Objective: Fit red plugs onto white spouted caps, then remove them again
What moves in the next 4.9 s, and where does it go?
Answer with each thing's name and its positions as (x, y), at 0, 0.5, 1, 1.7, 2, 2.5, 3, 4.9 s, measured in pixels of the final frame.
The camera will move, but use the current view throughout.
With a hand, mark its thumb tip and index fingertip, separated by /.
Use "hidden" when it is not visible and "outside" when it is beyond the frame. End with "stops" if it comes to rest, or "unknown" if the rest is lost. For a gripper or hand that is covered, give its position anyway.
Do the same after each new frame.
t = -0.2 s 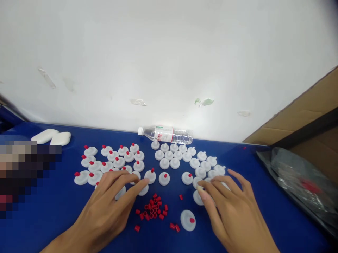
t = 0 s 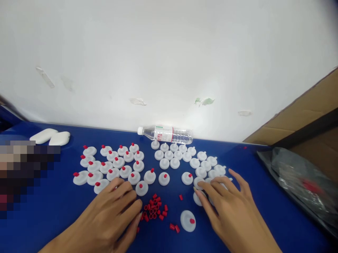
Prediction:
white spouted cap with red plug: (188, 220) (188, 220) (188, 220) (189, 219) (193, 202) (179, 185) stops
white spouted cap: (199, 198) (199, 198) (203, 187) (208, 234) (211, 211) (210, 219) (202, 211) (173, 231)
left hand: (136, 209)/(143, 214) (139, 215)/(140, 216) (141, 210)/(145, 212) (136, 213)/(148, 216) (135, 212)/(149, 215) (135, 212)/(149, 217) (140, 215)/(154, 215) (151, 229)/(164, 227)
right hand: (204, 190)/(197, 184) (198, 196)/(193, 187) (208, 195)/(197, 178) (194, 211)/(203, 229) (195, 198)/(202, 197) (194, 202)/(192, 195) (197, 209)/(187, 192) (181, 235)/(170, 221)

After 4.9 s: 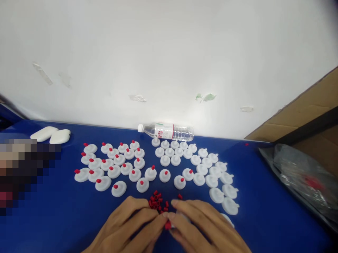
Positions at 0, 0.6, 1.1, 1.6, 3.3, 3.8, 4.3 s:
white spouted cap: (174, 226) (184, 211) stops
white spouted cap: (199, 179) (199, 179) (198, 180) (202, 192) hidden hidden (215, 192)
small red plug: (168, 225) (185, 212) stops
left hand: (152, 225)/(165, 222) (150, 215)/(161, 219) (150, 214)/(160, 216) (152, 217)/(159, 220) unknown
right hand: (182, 230)/(171, 217) (192, 210)/(184, 200) (204, 186)/(198, 176) (197, 191)/(196, 184) unknown

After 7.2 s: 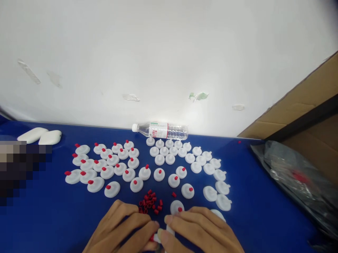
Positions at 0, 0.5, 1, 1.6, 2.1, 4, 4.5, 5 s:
white spouted cap: (165, 235) (149, 236) (131, 237) (128, 205) hidden (124, 204) stops
white spouted cap: (196, 167) (196, 167) (196, 167) (196, 168) (203, 191) hidden hidden hidden
small red plug: (152, 238) hidden hidden hidden hidden (126, 200) (126, 200) hidden

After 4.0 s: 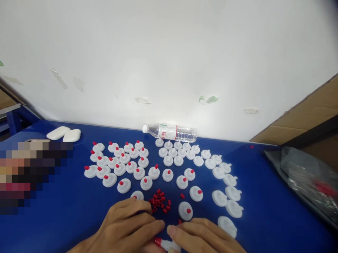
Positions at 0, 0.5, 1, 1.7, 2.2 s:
white spouted cap: hidden hidden hidden (211, 175) (200, 180)
small red plug: (158, 241) hidden hidden (207, 172) hidden

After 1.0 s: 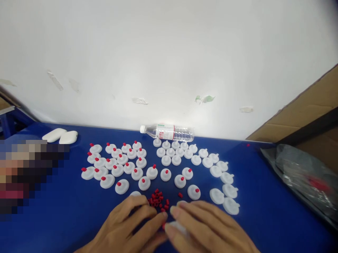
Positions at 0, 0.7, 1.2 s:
white spouted cap: hidden (208, 173) (197, 178)
left hand: (161, 230)/(166, 222) (157, 214)/(165, 211) (157, 221)/(165, 220)

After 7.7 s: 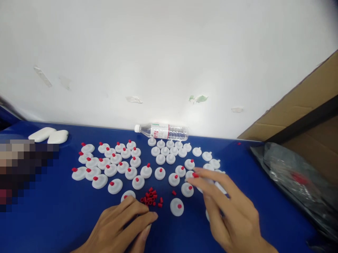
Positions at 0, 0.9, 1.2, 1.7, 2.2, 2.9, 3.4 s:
white spouted cap: (191, 176) (186, 178) (185, 178) stops
small red plug: (195, 175) (190, 177) (188, 176) (188, 177) (187, 177) (187, 177) hidden
right hand: (209, 195)/(191, 184) (197, 180)/(189, 175) (195, 178)/(188, 174) (193, 179)/(186, 176) (192, 178)/(187, 177) (195, 179)/(188, 175) (186, 192)/(175, 190)

